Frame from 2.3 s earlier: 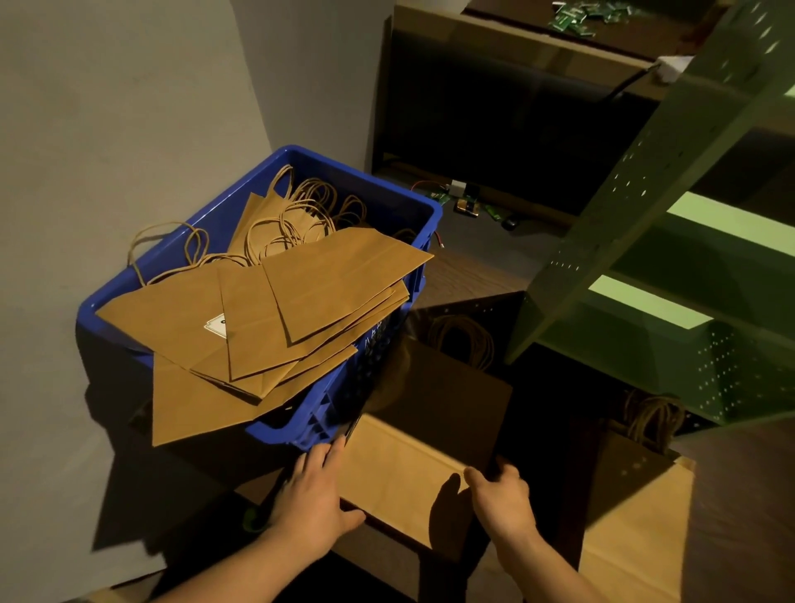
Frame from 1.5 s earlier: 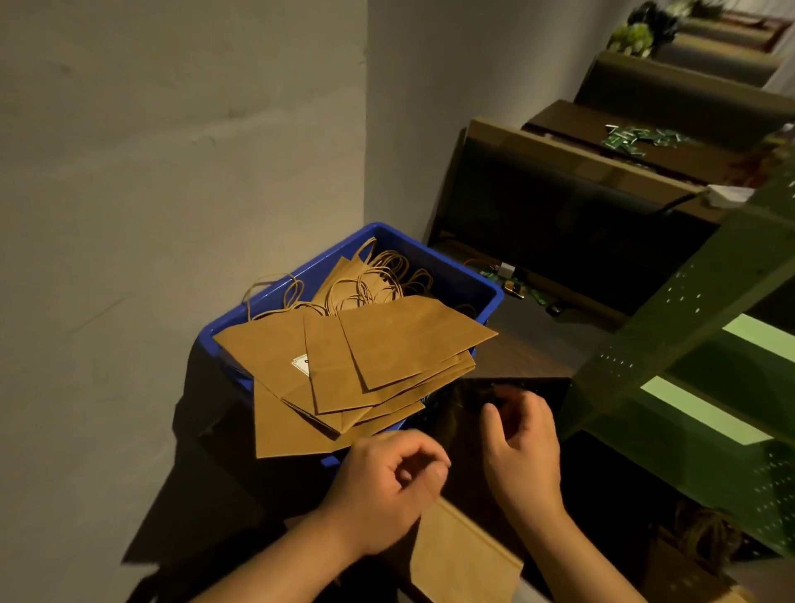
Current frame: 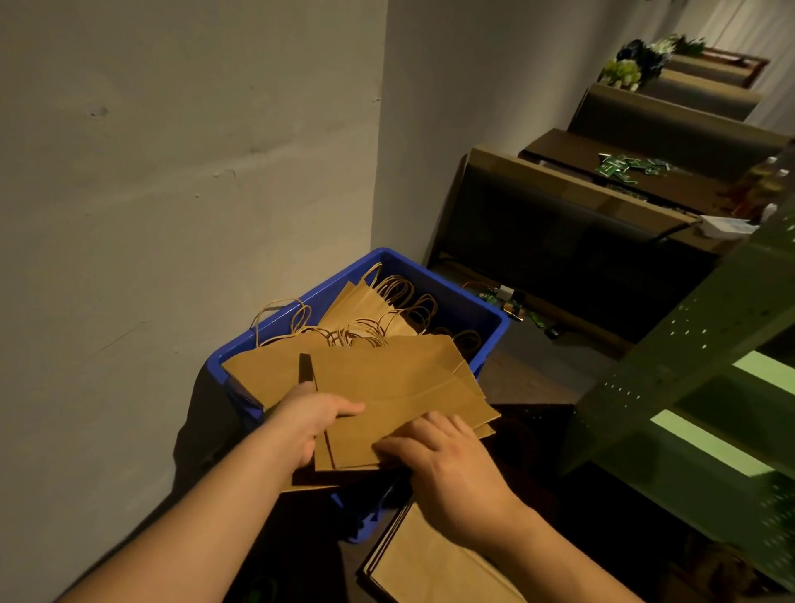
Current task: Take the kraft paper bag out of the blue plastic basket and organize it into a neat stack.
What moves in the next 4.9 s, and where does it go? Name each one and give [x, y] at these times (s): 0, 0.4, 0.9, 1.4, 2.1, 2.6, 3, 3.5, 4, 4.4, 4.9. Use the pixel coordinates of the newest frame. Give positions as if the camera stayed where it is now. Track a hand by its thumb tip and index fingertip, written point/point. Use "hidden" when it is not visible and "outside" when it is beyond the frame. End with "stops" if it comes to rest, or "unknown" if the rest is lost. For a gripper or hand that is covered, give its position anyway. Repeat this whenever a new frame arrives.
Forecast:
stack of wide kraft paper bags: [395, 400] [411, 393] [463, 414] [478, 400] [502, 368] [506, 432] [466, 430] [462, 447] [473, 458] [483, 460] [482, 445]
wide kraft paper bag with white label: [263, 370] [263, 370] [263, 370] [304, 386] [383, 324] [474, 441] hidden hidden hidden hidden hidden
wide kraft paper bags with price stickers: hidden hidden hidden [384, 375] [384, 375] [384, 375] [384, 375] [384, 375] [391, 374] [396, 356] [426, 289]
left hand: [367, 403]/[338, 388] [375, 403]/[366, 354] [334, 380]/[336, 360] [328, 426]/[351, 389] [442, 371]/[442, 397] [465, 409]/[481, 380] [430, 384]/[378, 355] [417, 351]/[386, 340] [373, 370]/[341, 364] [364, 371]/[356, 367] [355, 285]/[362, 247]
right hand: [399, 473]/[372, 445] [470, 376]/[481, 377] [510, 419]/[509, 421] [528, 411]/[525, 419] [530, 363]/[524, 346] [523, 418]/[536, 430] [528, 420]/[525, 433] [512, 417]/[516, 418] [525, 430]/[527, 429] [532, 429]/[534, 440] [553, 424]/[552, 436]

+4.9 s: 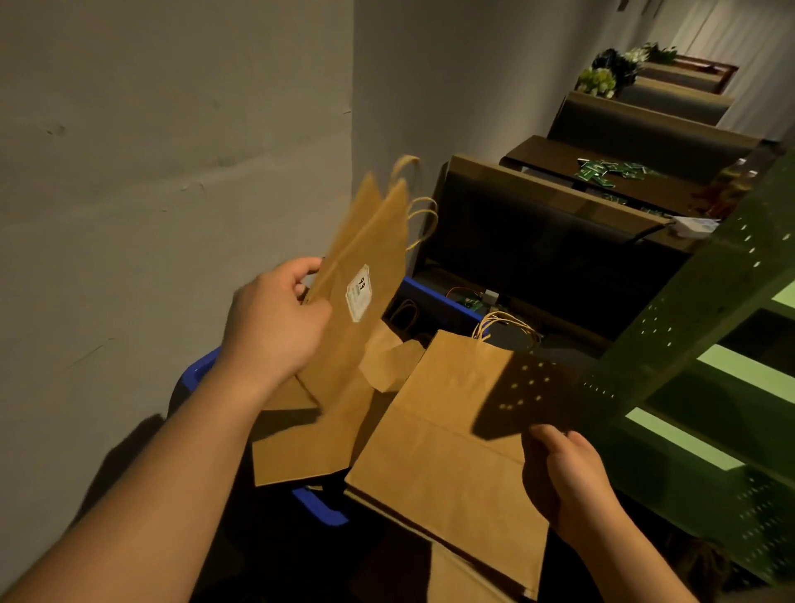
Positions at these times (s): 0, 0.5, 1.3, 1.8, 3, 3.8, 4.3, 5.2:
stack of wide kraft paper bags: [462, 450] [467, 496] [445, 472] [431, 468] [433, 485] [455, 474] [508, 582] [466, 560]
wide kraft paper bags with price stickers: [354, 298] [477, 401] [484, 476] [466, 482] hidden hidden hidden hidden
left hand: [323, 295]/[329, 257] [461, 406]/[494, 360] [393, 360]/[381, 381] [373, 397]/[376, 394] [399, 391]/[362, 371] [430, 388]/[371, 347] [493, 503]/[466, 458] [424, 559]/[390, 538]
right hand: [527, 426]/[526, 438] [542, 399]/[507, 405] [539, 455]/[522, 452] [512, 431]/[505, 428] [409, 377]/[408, 355] [509, 444]/[522, 424] [579, 550]/[583, 537] [520, 552]/[505, 578]

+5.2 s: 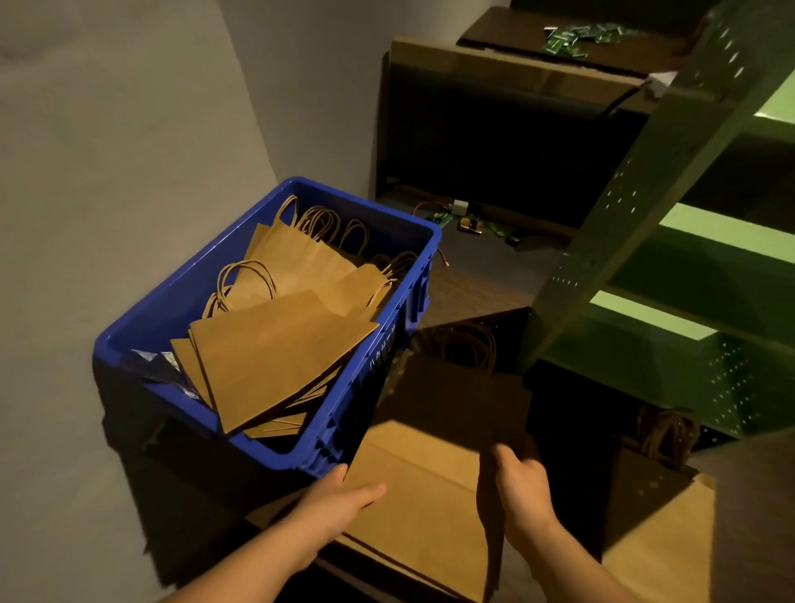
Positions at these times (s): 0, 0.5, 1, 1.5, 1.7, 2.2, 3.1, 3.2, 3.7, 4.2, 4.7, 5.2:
stack of wide kraft paper bags: [437, 470] [425, 460] [429, 461] [421, 475] [421, 475] [421, 475] [421, 475] [421, 475] [421, 475] [421, 475] hidden hidden
single wide kraft paper bag: [273, 354] [273, 354] [273, 354] [273, 354] [273, 354] [273, 354] [359, 315] [366, 306] [440, 367] [477, 467] [429, 460] [402, 458]
left hand: [392, 478]/[363, 463] [378, 537]/[336, 455] [395, 529]/[339, 443] [386, 463]/[374, 433] [392, 427]/[397, 415] [274, 326]/[276, 320] [303, 378]/[333, 340] [297, 377]/[326, 345] [283, 328]/[274, 339] [304, 350]/[277, 342] [320, 344]/[305, 333] [319, 357]/[296, 346]
right hand: [492, 452]/[480, 478] [484, 458]/[480, 486] [483, 472]/[484, 497] [480, 430]/[496, 421] [452, 394]/[459, 375] [337, 314]/[350, 297] [385, 277]/[386, 287] [409, 293]/[403, 291] [492, 351]/[483, 357] [523, 471]/[524, 477] [471, 457]/[470, 479] [434, 384]/[436, 387]

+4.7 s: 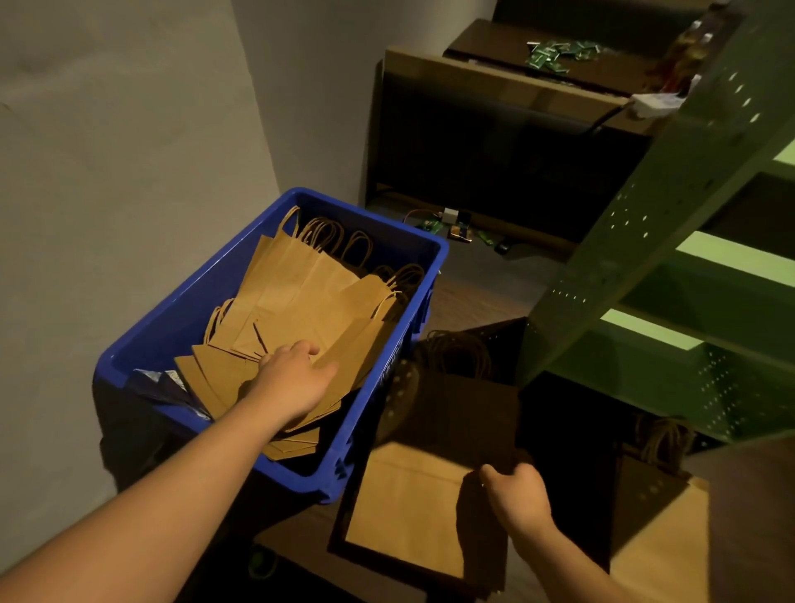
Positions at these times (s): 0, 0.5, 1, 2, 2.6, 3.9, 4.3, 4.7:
single wide kraft paper bag: [441, 472] [413, 469] stops
stack of narrow kraft paper bags: [348, 361] [348, 361] [339, 386] [391, 339] [378, 335] [261, 347] [226, 377] [202, 384]
narrow kraft paper bag: [325, 321] [325, 321] [325, 321] [325, 321] [305, 296] hidden hidden hidden
small bunch of narrow kraft paper bags: [292, 280] [292, 280] [292, 280] [292, 280] [292, 280] [292, 280] [292, 280] [322, 296]
left hand: [334, 359]/[315, 347] [332, 373]/[306, 360] [325, 409]/[311, 348] [303, 350]/[309, 301] [292, 312]/[285, 285] [228, 322]/[235, 302] [191, 355]/[198, 330] [179, 358]/[180, 335]
right hand: [483, 469]/[484, 491] [451, 400]/[453, 402] [373, 337]/[368, 334] [405, 311]/[404, 301] [396, 301]/[388, 299] [332, 272]/[332, 274] [328, 292]/[343, 302] [299, 316]/[326, 328]

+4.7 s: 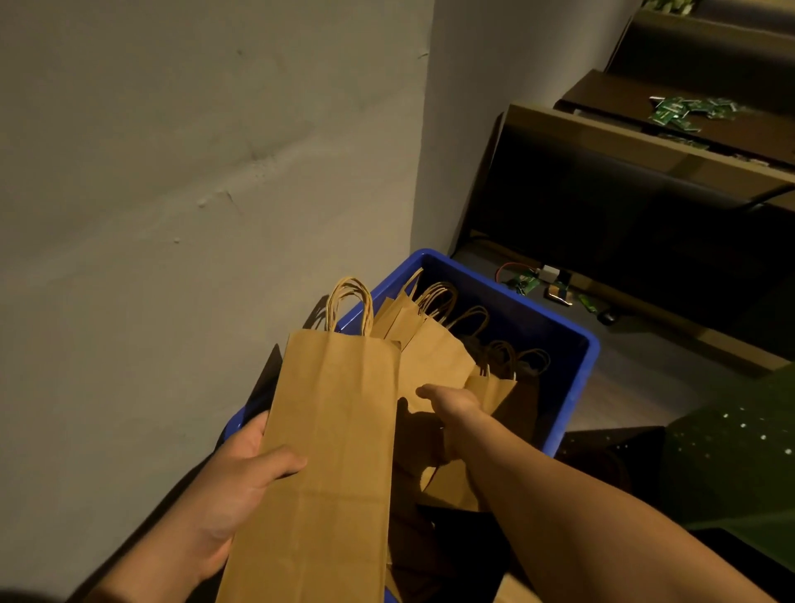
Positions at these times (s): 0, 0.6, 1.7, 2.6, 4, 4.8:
stack of narrow kraft paper bags: [320, 472] [309, 477] [327, 460] [367, 473] [300, 513] [325, 510]
small bunch of narrow kraft paper bags: [432, 367] [412, 375] [521, 415] hidden hidden hidden
narrow kraft paper bags with white label: [491, 416] [491, 416] [491, 416] [491, 416] [464, 421] [455, 411]
left hand: [319, 458]/[314, 421] [295, 460]/[303, 422] [319, 442]/[320, 407] [357, 433]/[348, 403] [292, 460]/[289, 429] [316, 459]/[309, 425]
right hand: [413, 392]/[435, 406] [384, 381]/[395, 398] [541, 359]/[537, 357] [407, 421]/[415, 389] [410, 500]/[376, 452] [440, 428]/[435, 407]

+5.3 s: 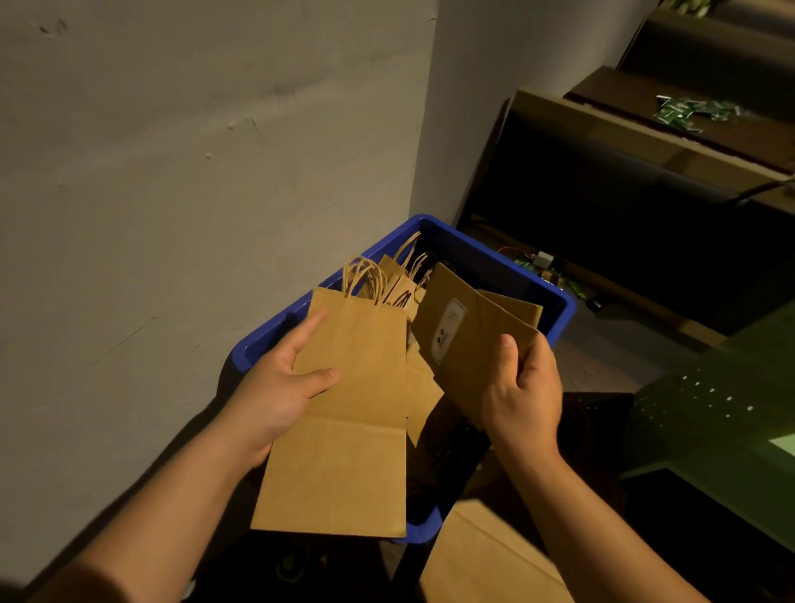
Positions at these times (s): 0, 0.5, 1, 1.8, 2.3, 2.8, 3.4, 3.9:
stack of narrow kraft paper bags: [342, 413] [334, 427] [360, 409] [378, 422] [343, 407] [320, 417] [310, 419] [311, 420]
narrow kraft paper bags with white label: [472, 346] [376, 339] [367, 396] hidden hidden hidden hidden hidden
narrow kraft paper bag: [400, 300] [400, 300] [400, 300] [400, 300] [400, 300] [400, 300] [366, 288] [369, 302]
left hand: [338, 369]/[332, 303] [316, 323]/[337, 343] [339, 352]/[349, 346] [345, 335]/[315, 299] [343, 357]/[331, 338] [323, 364]/[314, 341] [310, 369]/[303, 351] [311, 367]/[304, 350]
right hand: [504, 330]/[498, 323] [393, 413]/[381, 371] [386, 418]/[381, 383] [394, 359]/[422, 336] [418, 323]/[398, 341] [387, 355]/[425, 369] [389, 370]/[401, 381] [401, 353]/[413, 358]

